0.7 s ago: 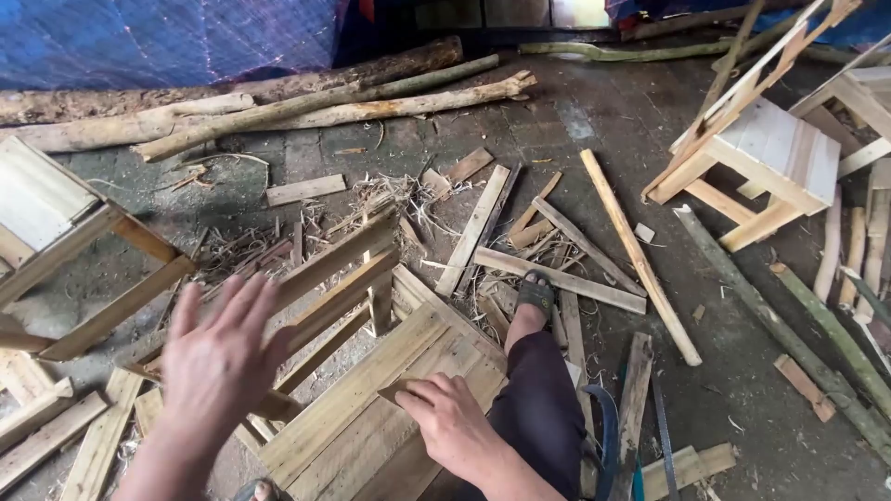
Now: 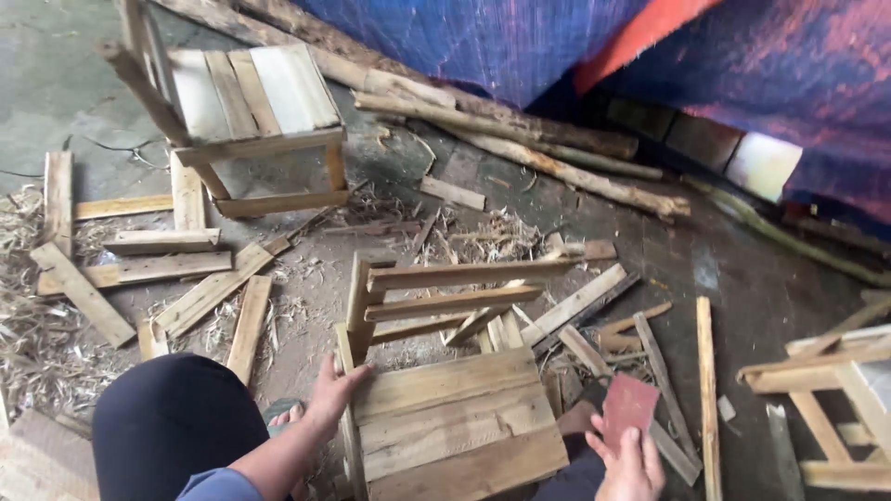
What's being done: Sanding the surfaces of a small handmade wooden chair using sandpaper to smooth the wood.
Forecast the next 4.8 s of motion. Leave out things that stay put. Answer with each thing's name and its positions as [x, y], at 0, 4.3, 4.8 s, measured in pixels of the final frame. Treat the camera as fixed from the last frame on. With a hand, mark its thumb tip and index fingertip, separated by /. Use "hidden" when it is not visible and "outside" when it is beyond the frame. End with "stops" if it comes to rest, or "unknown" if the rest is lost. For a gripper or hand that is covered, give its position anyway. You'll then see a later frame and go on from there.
small wooden chair with slatted back: [445, 373] [455, 356] [455, 356]
sandpaper sheet: [628, 409] [463, 428] [463, 428]
right hand: [630, 435]/[625, 414] outside outside

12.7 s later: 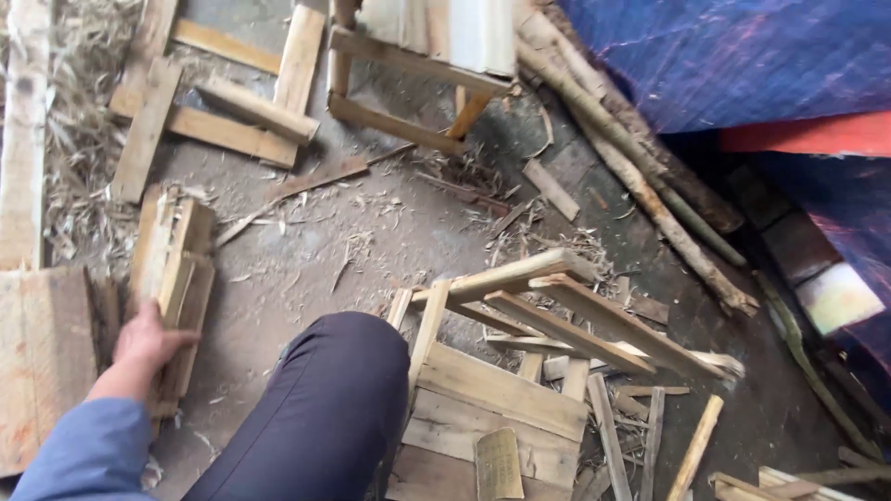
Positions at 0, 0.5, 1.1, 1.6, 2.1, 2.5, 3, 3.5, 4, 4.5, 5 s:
small wooden chair with slatted back: [494, 379] [494, 379] [494, 379] [494, 379] [519, 367] [542, 389] [538, 395] [536, 396] [533, 394] [536, 417] [536, 417]
left hand: [191, 338]/[156, 310] [227, 296]/[213, 272] [506, 181]/[506, 166] [491, 279]/[479, 276] [466, 285]/[447, 277] [492, 294]/[480, 283] [483, 296]/[474, 279] [498, 323]/[484, 295] [491, 326]/[479, 294] [510, 303]/[530, 241] [488, 305]/[491, 250]

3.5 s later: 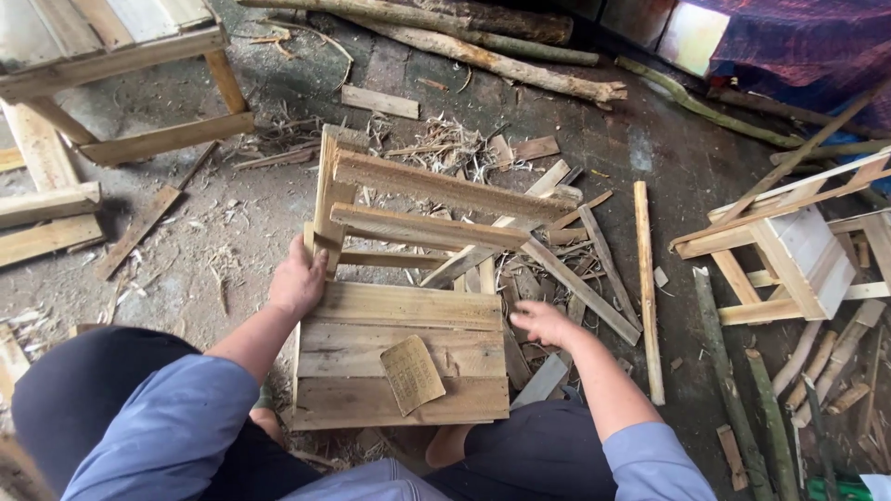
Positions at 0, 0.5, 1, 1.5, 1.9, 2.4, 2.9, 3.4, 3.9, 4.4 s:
small wooden chair with slatted back: [406, 285] [409, 286] [383, 301] [383, 301] [383, 301] [383, 301] [383, 301] [384, 302] [382, 301] [390, 300]
left hand: [325, 250]/[308, 237] [322, 257]/[303, 239] [252, 227]/[224, 164] [249, 242]/[230, 195] [240, 225]/[214, 187] [246, 249]/[233, 217] [251, 240]/[232, 217] [294, 246]/[289, 240] [311, 254]/[289, 236] [314, 258]/[288, 239]
right hand: [509, 314]/[516, 302] [493, 322]/[502, 307] [510, 322]/[508, 305] [518, 323]/[517, 306] [519, 329]/[519, 311] [523, 326]/[522, 309] [528, 330]/[527, 311] [524, 328]/[523, 310] [522, 329]/[522, 311] [544, 324]/[543, 305]

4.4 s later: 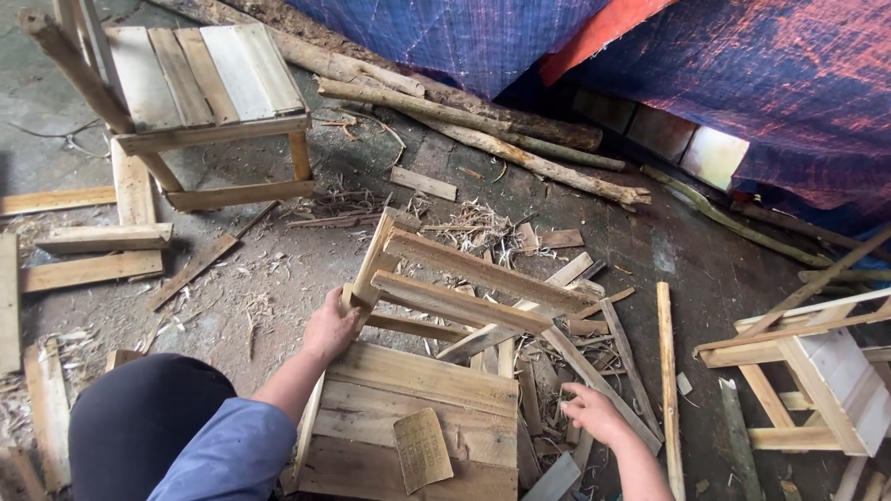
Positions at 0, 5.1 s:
small wooden chair with slatted back: [425, 359] [275, 314]
left hand: [361, 308]/[341, 288] [237, 254]/[225, 259]
right hand: [566, 409]/[565, 389] outside

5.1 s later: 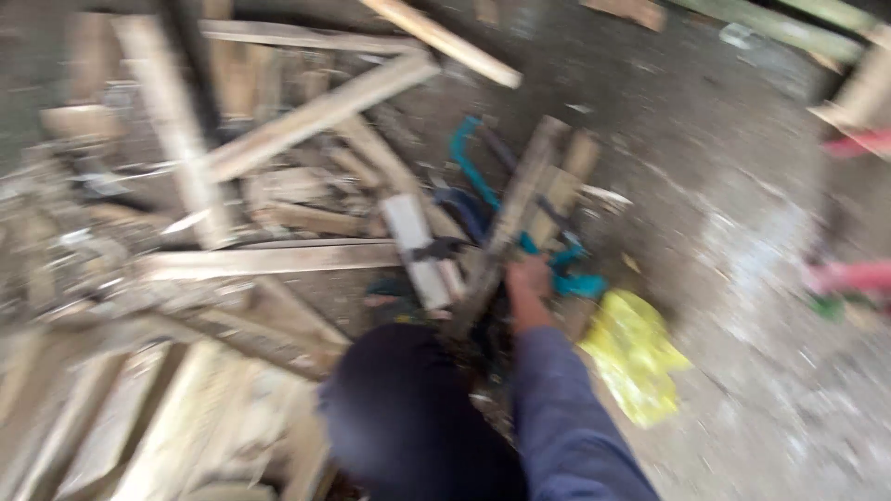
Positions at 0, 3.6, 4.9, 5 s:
small wooden chair with slatted back: [167, 404] hidden [181, 380] [179, 379]
teal hacksaw: [515, 216] [371, 191] stops
short pale wooden slat: [562, 188] [364, 210] [396, 172] [402, 182]
dark weathered wooden plank: [512, 216] [380, 229] [379, 186] [381, 201]
right hand: [511, 266]/[538, 264] [421, 232]/[424, 223] [459, 206]/[463, 195] [456, 210]/[460, 203]

